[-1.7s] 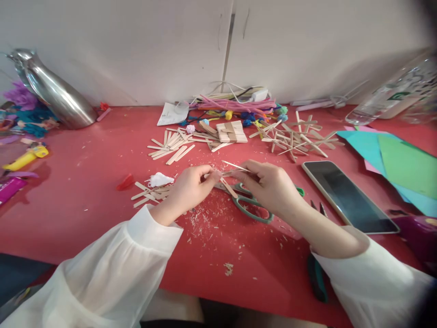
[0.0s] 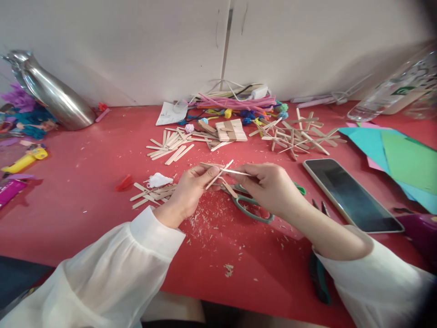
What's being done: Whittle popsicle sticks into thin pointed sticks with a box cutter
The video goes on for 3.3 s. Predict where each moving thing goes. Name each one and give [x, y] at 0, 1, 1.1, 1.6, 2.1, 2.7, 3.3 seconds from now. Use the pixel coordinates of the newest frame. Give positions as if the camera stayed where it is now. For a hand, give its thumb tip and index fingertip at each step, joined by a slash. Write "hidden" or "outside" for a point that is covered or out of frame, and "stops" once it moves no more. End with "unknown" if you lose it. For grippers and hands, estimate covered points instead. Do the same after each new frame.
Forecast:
crossed popsicle stick assembly: [223, 170] [228, 169] [226, 169] [214, 159] [216, 158] [224, 163] [231, 166]
left hand: [221, 169]/[219, 172] [229, 177]/[232, 187] [228, 177]/[232, 187] [216, 166]/[220, 174] [218, 166]/[222, 172] [227, 172]/[225, 182] [229, 175]/[236, 184]
right hand: [238, 177]/[242, 189] [248, 176]/[239, 175] [247, 175]/[238, 174] [242, 165]/[248, 174] [243, 162]/[243, 171] [231, 172]/[235, 177] [232, 174]/[237, 189]

